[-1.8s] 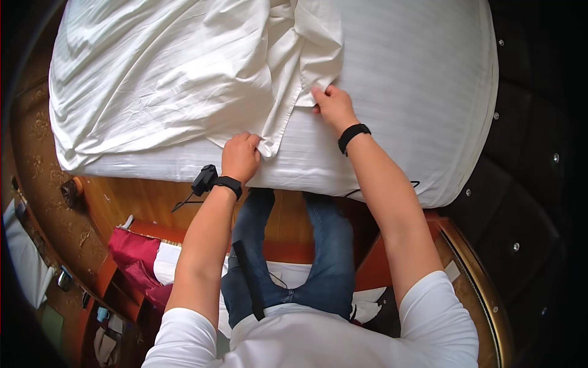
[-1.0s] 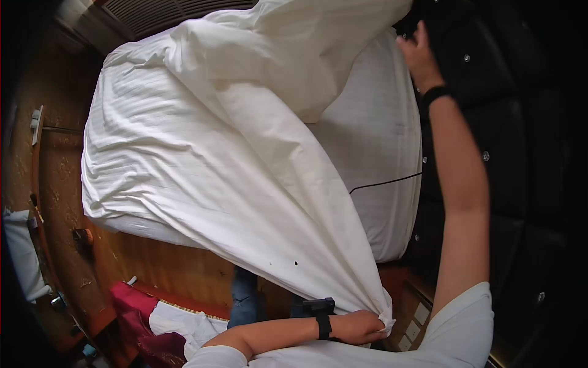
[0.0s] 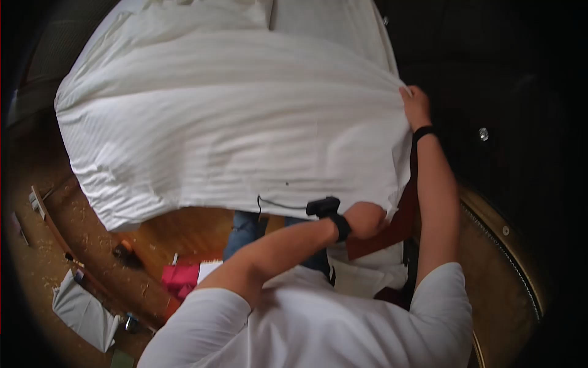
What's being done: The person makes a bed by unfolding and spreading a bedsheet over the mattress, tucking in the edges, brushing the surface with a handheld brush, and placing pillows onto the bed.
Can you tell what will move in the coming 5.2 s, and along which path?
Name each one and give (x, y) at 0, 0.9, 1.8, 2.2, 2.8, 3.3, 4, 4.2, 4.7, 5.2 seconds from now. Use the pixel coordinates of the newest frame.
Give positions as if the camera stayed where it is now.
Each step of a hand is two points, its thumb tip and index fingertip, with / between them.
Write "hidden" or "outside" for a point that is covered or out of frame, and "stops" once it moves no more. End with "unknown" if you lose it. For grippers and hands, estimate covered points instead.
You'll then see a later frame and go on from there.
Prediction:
white striped bedsheet: (239, 120) (270, 99) (262, 97) (283, 65) (313, 88) (334, 95) (255, 124) (240, 136) (256, 145) (248, 142)
left hand: (387, 225)/(374, 224) (316, 183)/(314, 175) (299, 154)/(298, 149) (363, 108)/(371, 110) (351, 8)/(347, 6) (381, 11)/(379, 8) (229, 200)/(225, 204) (220, 190)/(217, 191) (225, 200)/(226, 202) (225, 205)/(225, 204)
right hand: (400, 87)/(403, 90) (392, 72)/(389, 73) (398, 106)/(398, 107) (394, 130)/(398, 127) (393, 133)/(393, 135) (406, 134)/(405, 136) (400, 134)/(405, 135) (390, 133)/(402, 127) (307, 175)/(311, 174) (317, 164)/(318, 166)

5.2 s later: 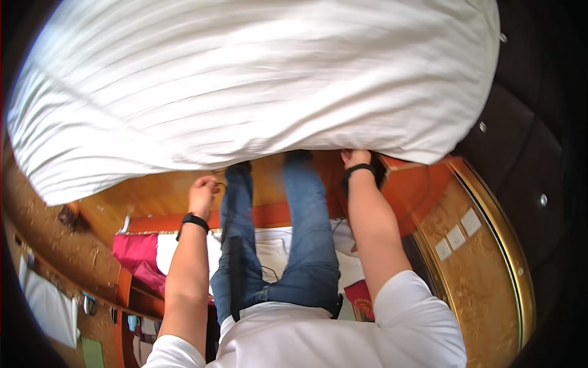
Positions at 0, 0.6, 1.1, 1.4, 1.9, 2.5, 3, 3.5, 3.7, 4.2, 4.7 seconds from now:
white striped bedsheet: (257, 83) (115, 15) stops
left hand: (213, 182)/(213, 179) (142, 274)/(144, 272) (161, 301)/(165, 299) (159, 300)/(163, 297) (114, 297)/(116, 295) (38, 256)/(39, 254) unknown
right hand: (359, 141)/(355, 142) (353, 231)/(351, 228) (198, 247)/(208, 233) (90, 256)/(99, 247) (57, 255)/(58, 247) unknown

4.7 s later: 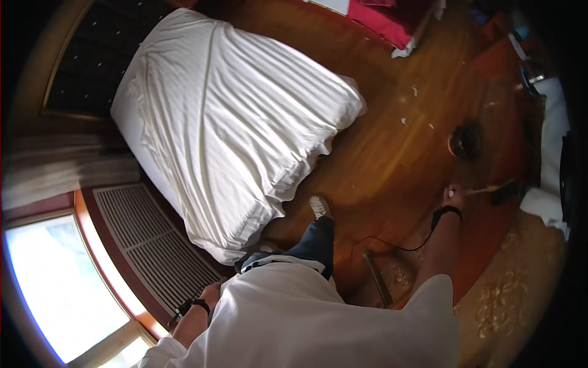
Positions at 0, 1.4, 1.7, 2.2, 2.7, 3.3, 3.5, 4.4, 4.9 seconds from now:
white striped bedsheet: (234, 124) (234, 124) (234, 124) (234, 124) (234, 124) (146, 83) (150, 76) (115, 90) (125, 85)
yellow handheld brush: (491, 189) (209, 182) (236, 173) (179, 167) (140, 159) (139, 146) (135, 146) (139, 118) (137, 106)
left hand: (226, 289)/(225, 287) (129, 247)/(134, 245) (118, 200)/(123, 200) (118, 147)/(120, 143) (118, 114)/(121, 110) (125, 91)/(125, 90) (129, 90)/(130, 92) (100, 127)/(101, 129) (112, 99)/(112, 96)
right hand: (459, 185)/(456, 186) (194, 212)/(197, 216) (210, 206)/(216, 209) (146, 193)/(151, 194) (106, 170)/(108, 173) (106, 152)/(108, 154) (104, 147)/(105, 150) (105, 125)/(108, 127) (107, 116)/(108, 118)

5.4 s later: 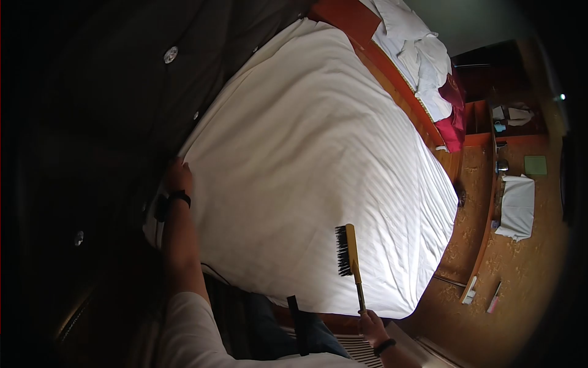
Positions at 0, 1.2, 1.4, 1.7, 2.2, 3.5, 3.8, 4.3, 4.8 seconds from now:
white striped bedsheet: (322, 175) (286, 198) (283, 192) (288, 196) (406, 253) stops
yellow handheld brush: (354, 262) (227, 208) (243, 206) (331, 194) (315, 234) (420, 315) (427, 318) (439, 295) (458, 275)
left hand: (185, 164)/(180, 160) (151, 237)/(143, 234) (148, 234)/(145, 236) (149, 232)/(146, 233) (240, 292)/(228, 285) (375, 316)/(369, 308) (413, 317)/(409, 311) (411, 314)/(407, 311) (428, 317)/(423, 316)
right hand: (363, 313)/(358, 314) (270, 257)/(273, 249) (283, 261)/(285, 254) (322, 246)/(323, 245) (332, 274)/(330, 272) (409, 333)/(405, 334) (419, 329)/(415, 330) (437, 311)/(435, 311) (455, 289)/(453, 290)

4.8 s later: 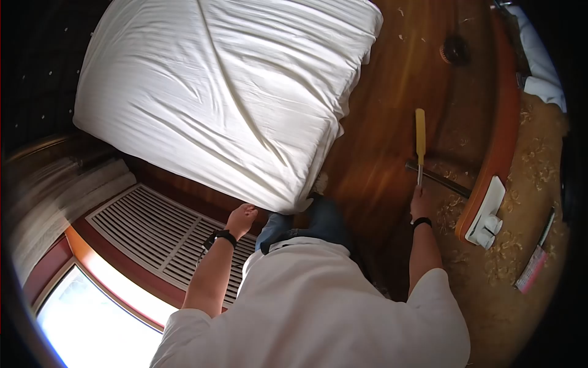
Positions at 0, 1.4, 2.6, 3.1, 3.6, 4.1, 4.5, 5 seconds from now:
white striped bedsheet: (230, 87) (287, 117) (289, 132) (291, 116) (289, 104) (292, 42) (289, 14) (298, 2)
yellow handheld brush: (421, 147) (317, 56) (338, 187) (354, 129) (411, 95) (417, 28) (414, 7) outside
left hand: (256, 211)/(252, 206) (291, 177)/(287, 173) (234, 222)/(230, 219) (281, 242)/(280, 240) (323, 187)/(317, 187) (379, 54)/(370, 52) (375, 5)/(361, 10) outside
right hand: (416, 185)/(415, 188) (312, 109)/(318, 108) (357, 161)/(360, 153) (383, 132)/(390, 130) (421, 123)/(421, 134) (433, 58)/(432, 69) (436, 25)/(438, 33) outside

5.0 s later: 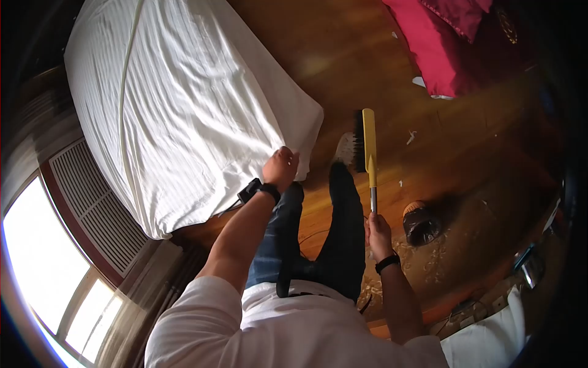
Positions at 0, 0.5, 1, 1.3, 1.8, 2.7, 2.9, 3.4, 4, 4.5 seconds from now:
white striped bedsheet: (184, 115) (189, 115) (188, 122) (155, 78) (155, 78) (155, 78) (155, 78) (192, 69) (194, 79) (150, 87)
yellow handheld brush: (370, 158) (377, 141) (342, 84) (374, 96) (387, 116) outside outside outside outside outside
left hand: (301, 156)/(294, 158) (277, 157)/(274, 155) (333, 148)/(332, 148) (331, 152)/(330, 146) (296, 158)/(295, 147) (258, 83)/(261, 92) (249, 89)/(258, 91) (266, 118)/(270, 104) (271, 113)/(275, 109) (290, 112)/(296, 109)
right hand: (373, 213)/(369, 225) (390, 193)/(389, 206) (369, 147)/(369, 162) (402, 164)/(401, 179) (430, 179)/(428, 194) outside outside outside outside outside

